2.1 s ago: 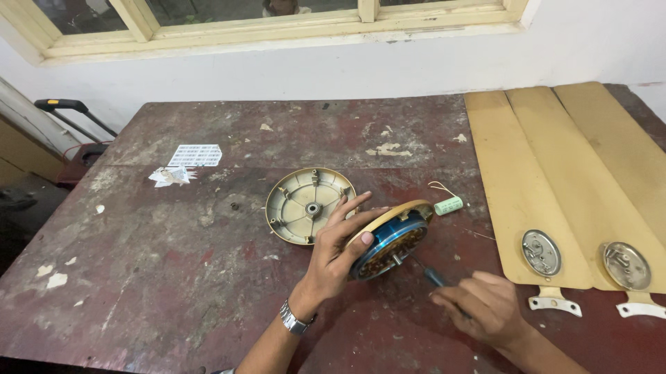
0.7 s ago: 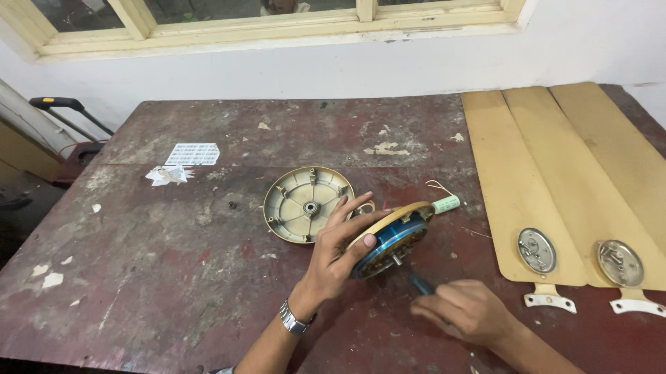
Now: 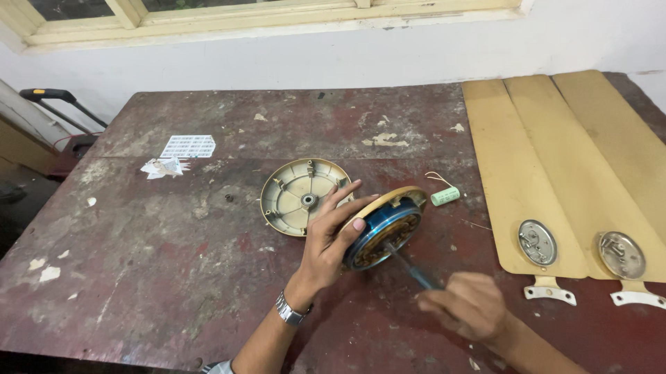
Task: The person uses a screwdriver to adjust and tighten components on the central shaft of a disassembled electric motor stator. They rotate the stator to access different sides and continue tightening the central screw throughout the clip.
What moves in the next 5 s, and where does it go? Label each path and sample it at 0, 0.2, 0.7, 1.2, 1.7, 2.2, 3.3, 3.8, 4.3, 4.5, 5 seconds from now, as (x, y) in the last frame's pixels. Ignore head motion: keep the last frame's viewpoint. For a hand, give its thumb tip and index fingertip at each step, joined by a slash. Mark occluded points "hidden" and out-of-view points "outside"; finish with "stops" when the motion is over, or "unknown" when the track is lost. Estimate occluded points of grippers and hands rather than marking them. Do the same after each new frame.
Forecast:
screwdriver with dark teal handle: (417, 275) (411, 284) (413, 285) (437, 276) (424, 278) (413, 275) (420, 265) (423, 262) (416, 268) (431, 254) (434, 254)
left hand: (361, 222)/(374, 199) (363, 222)/(375, 199) (363, 223)/(374, 199) (360, 225)/(373, 202) (339, 206)/(346, 182) (349, 211)/(355, 185) (348, 213)/(355, 185) (363, 224)/(373, 194) (360, 219)/(369, 192) (359, 220)/(369, 193) (363, 226)/(374, 198)
right hand: (418, 301)/(428, 293) (413, 306)/(422, 298) (417, 310)/(425, 299) (435, 295)/(441, 291) (434, 306)/(438, 295) (421, 300)/(425, 293) (428, 287)/(432, 280) (431, 275)/(434, 272) (423, 294)/(427, 284) (437, 269)/(441, 266) (439, 267)/(441, 263)

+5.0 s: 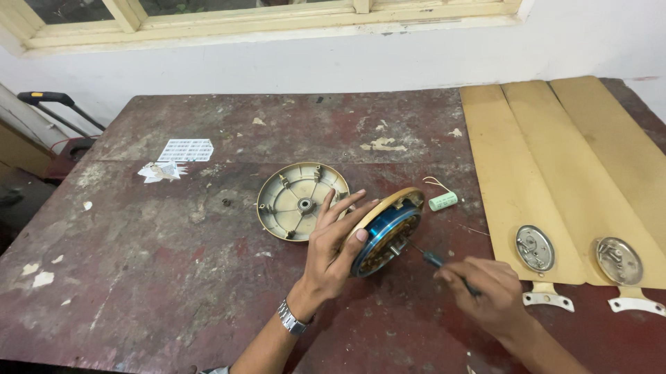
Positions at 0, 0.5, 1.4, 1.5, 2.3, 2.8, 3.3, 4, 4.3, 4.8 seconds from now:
screwdriver with dark teal handle: (435, 261) (433, 264) (419, 280) (437, 266) (422, 269) (418, 283) (429, 276) (428, 276) (439, 260) (432, 269)
right hand: (439, 274)/(442, 270) (435, 282)/(442, 278) (429, 301)/(430, 299) (444, 279)/(446, 277) (437, 294)/(434, 288) (427, 309)/(430, 300) (436, 299)/(438, 293) (438, 294)/(439, 290) (447, 279)/(445, 279) (439, 298)/(444, 291)

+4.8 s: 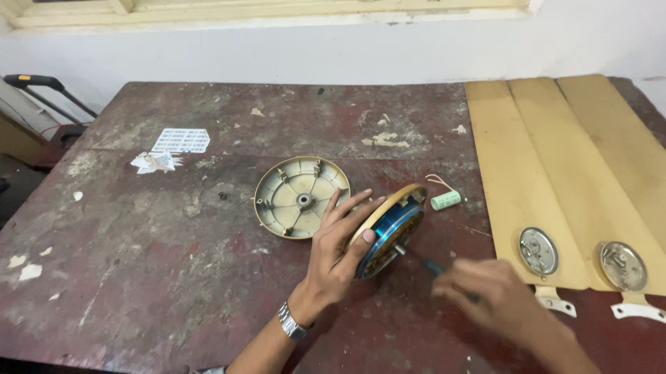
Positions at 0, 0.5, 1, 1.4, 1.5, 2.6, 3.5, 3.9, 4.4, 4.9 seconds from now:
screwdriver with dark teal handle: (434, 268) (422, 276) (440, 256) (424, 274) (430, 263) (426, 273) (437, 246) (435, 255) (485, 229) (460, 234)
right hand: (441, 297)/(446, 290) (434, 299)/(435, 290) (442, 281)/(444, 279) (440, 290)/(440, 288) (442, 290)/(442, 282) (442, 292)/(444, 288) (440, 274)/(439, 269) (452, 287)/(453, 285) (520, 230)/(503, 242) (479, 236)/(471, 241)

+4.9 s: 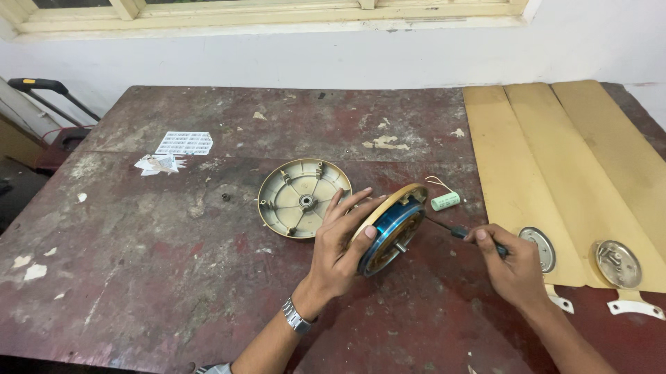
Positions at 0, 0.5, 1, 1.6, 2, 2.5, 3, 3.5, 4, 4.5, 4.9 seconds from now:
screwdriver with dark teal handle: (460, 232) (455, 259) (459, 250) (463, 249) (467, 253) (465, 254) (461, 259) (453, 267) stops
left hand: (373, 230)/(382, 201) (373, 233)/(382, 203) (371, 231)/(380, 203) (371, 232)/(380, 203) (371, 231)/(380, 202) (371, 231)/(378, 203) (366, 226)/(373, 199) (362, 223)/(366, 194) stops
right hand: (479, 233)/(471, 238) (469, 239)/(465, 236) (485, 236)/(480, 231) (494, 235)/(487, 232) (507, 241)/(496, 238) (505, 245)/(494, 242) (495, 253)/(492, 252) (459, 277)/(464, 264) (451, 281)/(457, 266) stops

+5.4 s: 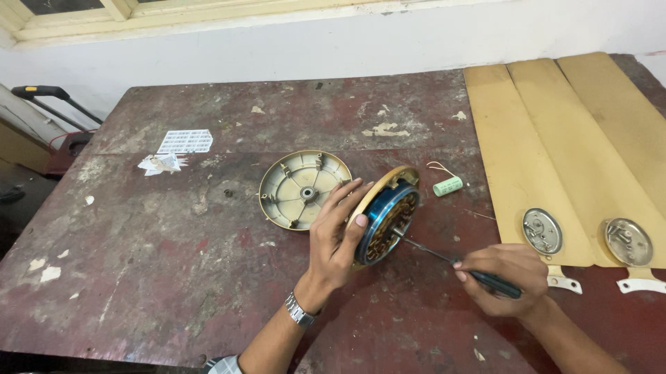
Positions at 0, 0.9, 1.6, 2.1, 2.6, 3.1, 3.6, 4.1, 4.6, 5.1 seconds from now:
screwdriver with dark teal handle: (458, 264) (438, 246) (436, 250) (436, 240) (433, 236) (436, 237) (431, 243) (426, 252) (421, 259) (419, 258)
right hand: (459, 265)/(462, 262) (441, 254)/(440, 245) (437, 259)/(433, 252) (438, 252)/(437, 245) (438, 253)/(437, 247) (443, 251)/(437, 243) (440, 260)/(432, 251) (434, 270)/(427, 261) (430, 280)/(423, 270) (430, 277)/(422, 269)

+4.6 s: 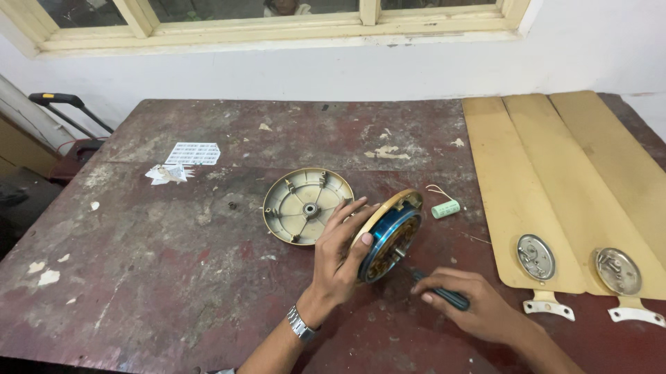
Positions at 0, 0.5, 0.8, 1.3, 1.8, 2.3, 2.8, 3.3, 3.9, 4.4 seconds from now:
screwdriver with dark teal handle: (421, 278) (420, 277) (422, 276) (441, 261) (441, 257) (439, 262) (433, 262) (440, 255) (430, 266) (428, 275)
right hand: (431, 299)/(424, 289) (430, 297)/(423, 288) (439, 285)/(430, 291) (453, 268)/(447, 278) (453, 265)/(446, 280) (449, 270)/(444, 282) (444, 275)/(440, 285) (449, 268)/(449, 281) (444, 275)/(448, 292) (441, 283)/(445, 298)

